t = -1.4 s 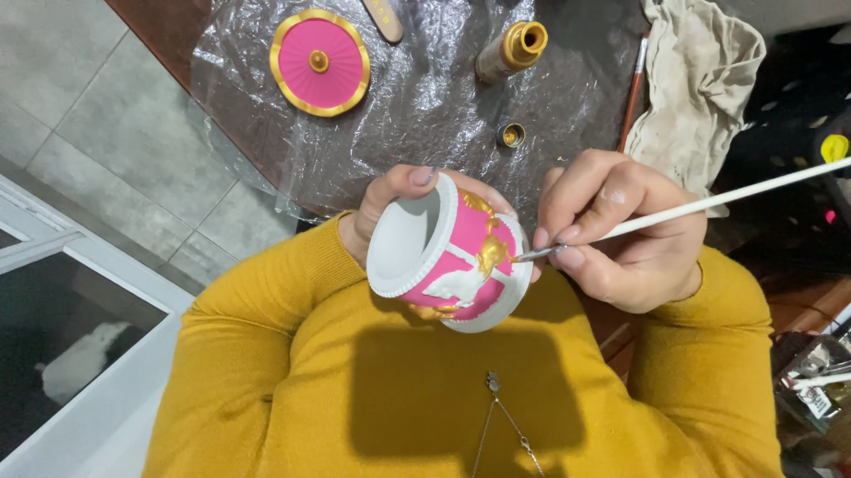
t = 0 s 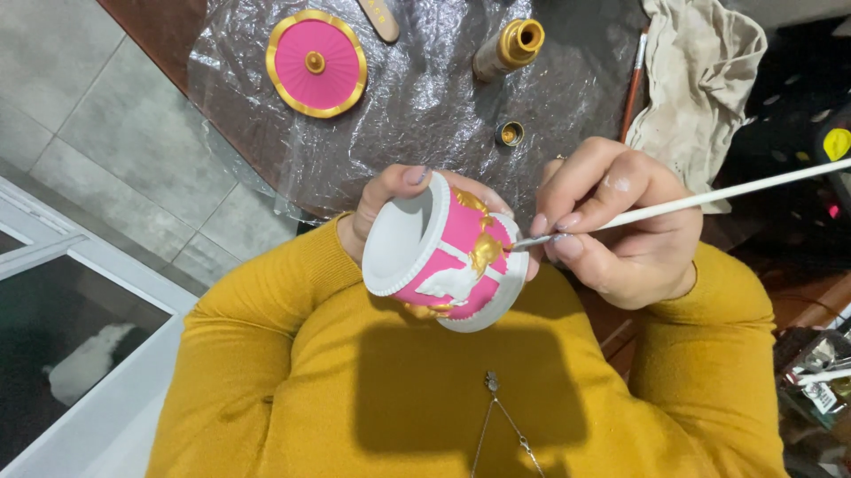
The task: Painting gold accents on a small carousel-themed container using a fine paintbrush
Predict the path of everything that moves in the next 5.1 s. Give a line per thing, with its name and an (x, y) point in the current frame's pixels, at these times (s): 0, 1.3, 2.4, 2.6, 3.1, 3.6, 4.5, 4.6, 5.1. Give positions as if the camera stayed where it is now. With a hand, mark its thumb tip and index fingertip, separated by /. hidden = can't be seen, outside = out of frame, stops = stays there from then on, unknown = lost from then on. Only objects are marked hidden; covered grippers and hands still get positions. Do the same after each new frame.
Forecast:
pink and white carousel container: (445, 255) (445, 252) (467, 185) (467, 184) (473, 185) (477, 181) (487, 198) stops
white-handled fine paintbrush: (682, 204) (686, 202) (603, 128) (589, 128) (586, 123) (751, 173) (649, 267) stops
left hand: (427, 176)/(508, 227) (424, 172)/(506, 220) (482, 243)/(434, 155) (481, 252)/(433, 154) (474, 267)/(439, 165) (486, 266)/(439, 184) (502, 281)/(446, 225) stops
right hand: (560, 238)/(574, 229) (565, 240)/(575, 233) (549, 131)/(554, 129) (538, 133)/(543, 129) (538, 130)/(541, 126) (697, 158)/(708, 166) (584, 244)/(616, 239) stops

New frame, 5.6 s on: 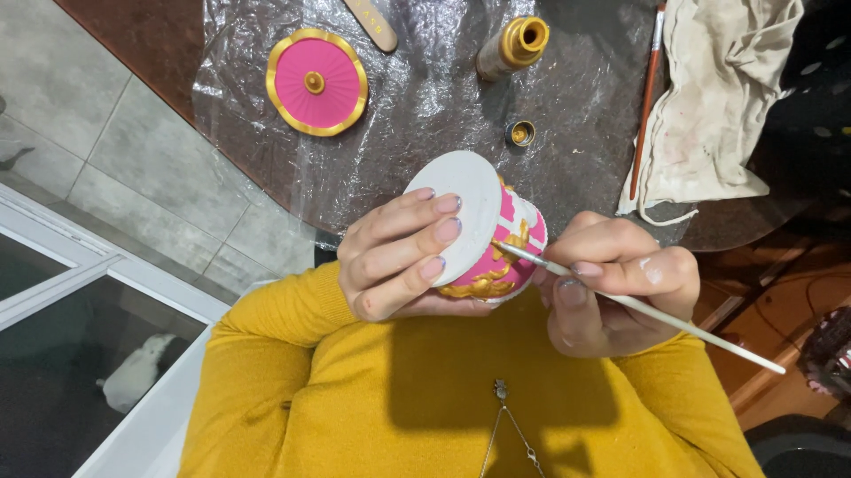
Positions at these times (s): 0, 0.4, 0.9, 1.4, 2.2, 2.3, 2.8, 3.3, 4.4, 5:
pink and white carousel container: (475, 230) (476, 259) (472, 293) (472, 295) (470, 298) (471, 298) (469, 299) (460, 300) (453, 293) (452, 294)
white-handled fine paintbrush: (638, 305) (706, 312) (701, 313) (695, 313) (692, 317) (692, 318) (744, 286) (710, 259) (690, 202) (686, 203)
left hand: (494, 311)/(430, 266) (477, 351)/(424, 249) (468, 360)/(449, 247) (470, 364)/(448, 247) (464, 369)/(452, 249) (467, 367)/(453, 250) (433, 387)/(453, 237) (383, 297)/(489, 223) (389, 250)/(497, 223) (390, 250)/(492, 221)
right hand: (571, 279)/(603, 276) (649, 295)/(660, 293) (610, 295)/(616, 287) (601, 295)/(614, 287) (598, 295)/(609, 291) (597, 299)/(611, 291) (702, 283)/(718, 270) (616, 276)/(614, 270) (589, 260)/(595, 241) (585, 262)/(588, 243)

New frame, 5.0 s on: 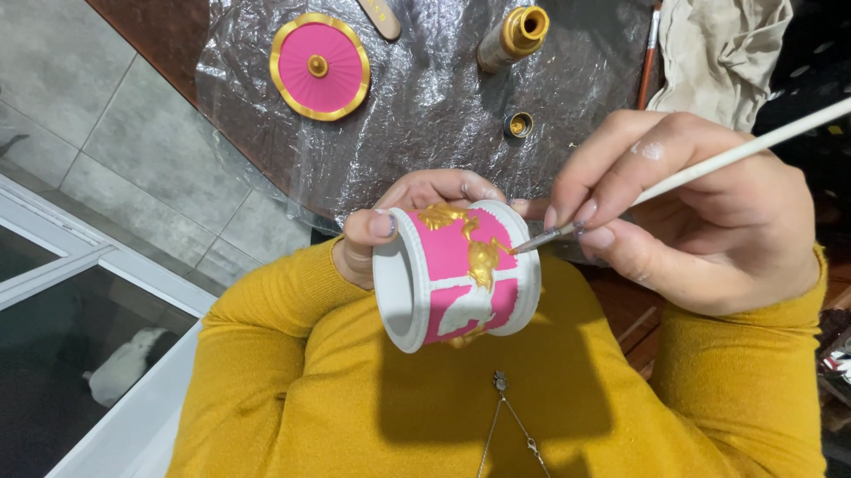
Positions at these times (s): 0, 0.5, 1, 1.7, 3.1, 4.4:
pink and white carousel container: (456, 274) (456, 276) (463, 255) (514, 244) (467, 135) (471, 136)
white-handled fine paintbrush: (691, 174) (691, 179) (792, 166) (633, 220) (599, 100) (589, 229)
left hand: (395, 227)/(496, 204) (392, 232)/(495, 203) (427, 315)/(454, 177) (476, 298)/(487, 181) (472, 214)/(409, 143) (488, 209)/(442, 142)
right hand: (590, 235)/(594, 217) (599, 241)/(597, 223) (760, 181)/(780, 151) (540, 304)/(601, 195) (560, 106)/(553, 100) (557, 202)/(558, 206)

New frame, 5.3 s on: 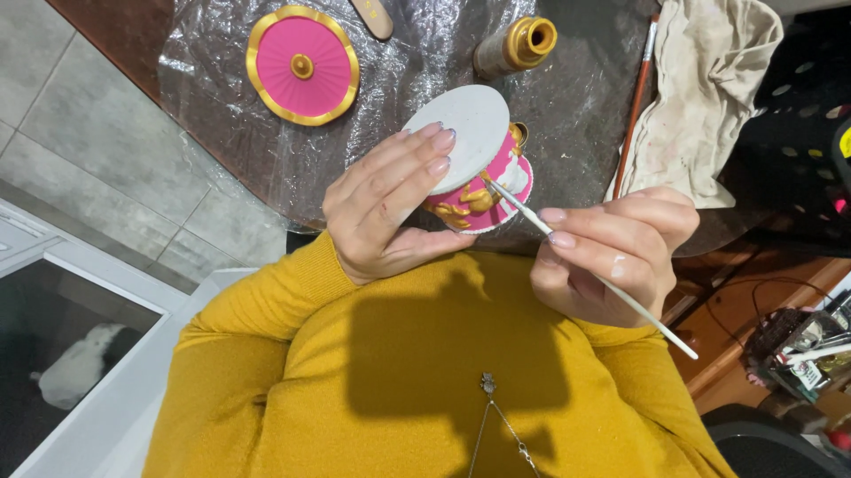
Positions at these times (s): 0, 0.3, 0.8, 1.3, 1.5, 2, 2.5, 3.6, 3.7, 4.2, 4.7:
pink and white carousel container: (471, 161) (471, 159) (472, 160) (473, 170) (478, 203) (454, 258) (424, 271) (423, 268) stops
white-handled fine paintbrush: (590, 268) (593, 270) (597, 273) (670, 275) (724, 196) (697, 186) (662, 217) (650, 219) (650, 218) (649, 219) (660, 235)
left hand: (482, 235)/(441, 167) (480, 235)/(442, 166) (482, 234)/(442, 168) (487, 245)/(442, 172) (488, 265)/(445, 173) (468, 326)/(441, 212) (456, 332)/(431, 226) (455, 300)/(431, 223) (449, 290)/(431, 223) (446, 301)/(431, 222) (445, 313)/(431, 226)
right hand: (555, 238)/(558, 239) (556, 239)/(559, 241) (561, 240)/(562, 243) (632, 291)/(620, 249) (689, 199)/(721, 185) (567, 218)/(579, 204) (536, 240)/(568, 225) (533, 245)/(545, 234) (535, 244)/(546, 233) (536, 251)/(542, 234) (546, 264)/(546, 248)

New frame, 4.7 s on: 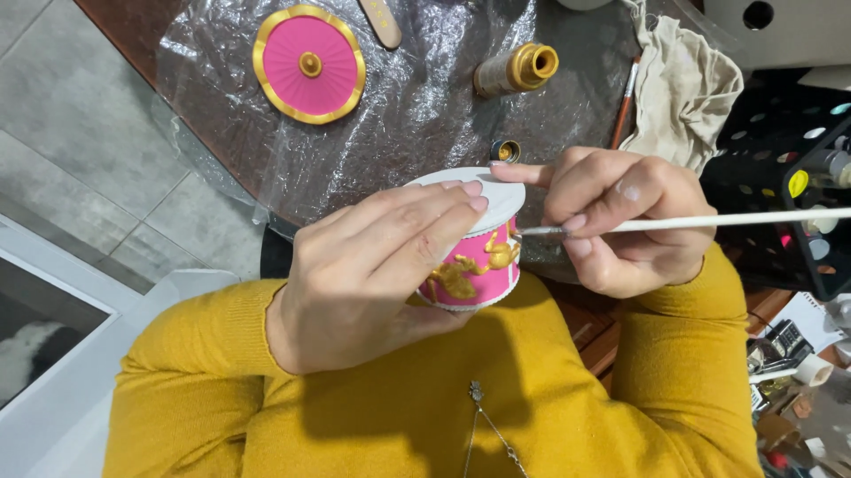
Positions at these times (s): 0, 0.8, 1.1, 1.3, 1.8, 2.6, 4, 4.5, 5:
pink and white carousel container: (467, 240) (468, 244) (468, 243) (470, 242) (472, 240) (497, 223) (460, 235) (450, 243) (446, 243)
white-handled fine paintbrush: (685, 222) (704, 240) (708, 242) (709, 244) (713, 249) (802, 197) (697, 265) (663, 257) (659, 255)
left hand: (492, 286)/(482, 205) (491, 285)/(484, 212) (491, 285)/(486, 214) (492, 292)/(488, 216) (490, 281)/(489, 214) (483, 290)/(466, 176) (474, 274)/(450, 177) (483, 274)/(448, 188) (481, 286)/(443, 191)
right hand: (578, 248)/(578, 233) (574, 261)/(577, 247) (578, 263)/(581, 248) (577, 264)/(580, 250) (576, 266)/(581, 254) (737, 158)/(738, 171) (590, 282)/(606, 268) (563, 259)/(596, 246) (554, 259)/(585, 247)

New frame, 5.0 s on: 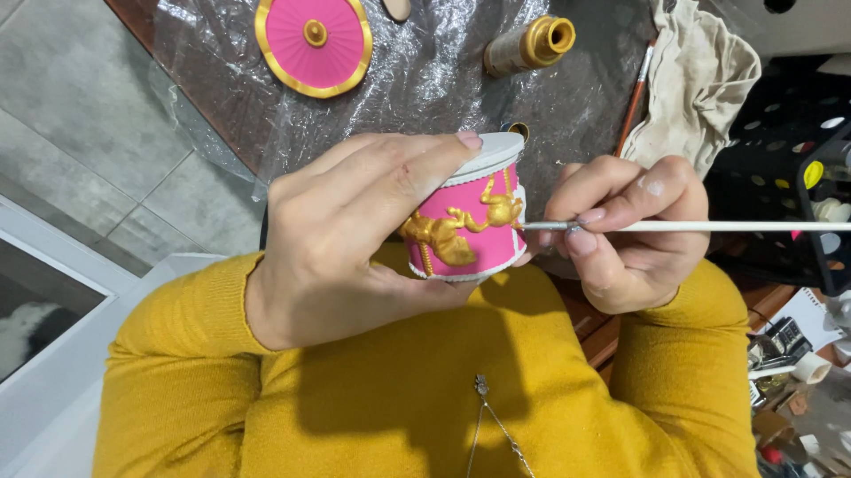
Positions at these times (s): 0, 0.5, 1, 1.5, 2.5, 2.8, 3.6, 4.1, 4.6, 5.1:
pink and white carousel container: (465, 208) (466, 211) (467, 211) (467, 209) (469, 211) (470, 207) (500, 148) (531, 185) (528, 219) (463, 191)
white-handled fine paintbrush: (687, 226) (686, 227) (686, 230) (687, 230) (688, 240) (688, 238) (715, 214) (674, 210) (655, 265) (629, 142)
left hand: (500, 256)/(465, 152) (499, 266)/(468, 155) (501, 267)/(469, 156) (501, 259)/(469, 153) (503, 270)/(469, 155) (505, 266)/(472, 151) (517, 248)/(474, 176) (518, 281)/(556, 266) (514, 272)/(512, 161) (429, 248)/(405, 123)
right hand: (574, 231)/(608, 218) (575, 238)/(605, 222) (574, 241)/(606, 227) (573, 245)/(602, 228) (572, 256)/(604, 244) (572, 254)/(604, 242) (673, 199)/(647, 150) (571, 242)/(597, 97) (527, 324)/(626, 209) (574, 133)/(573, 137)

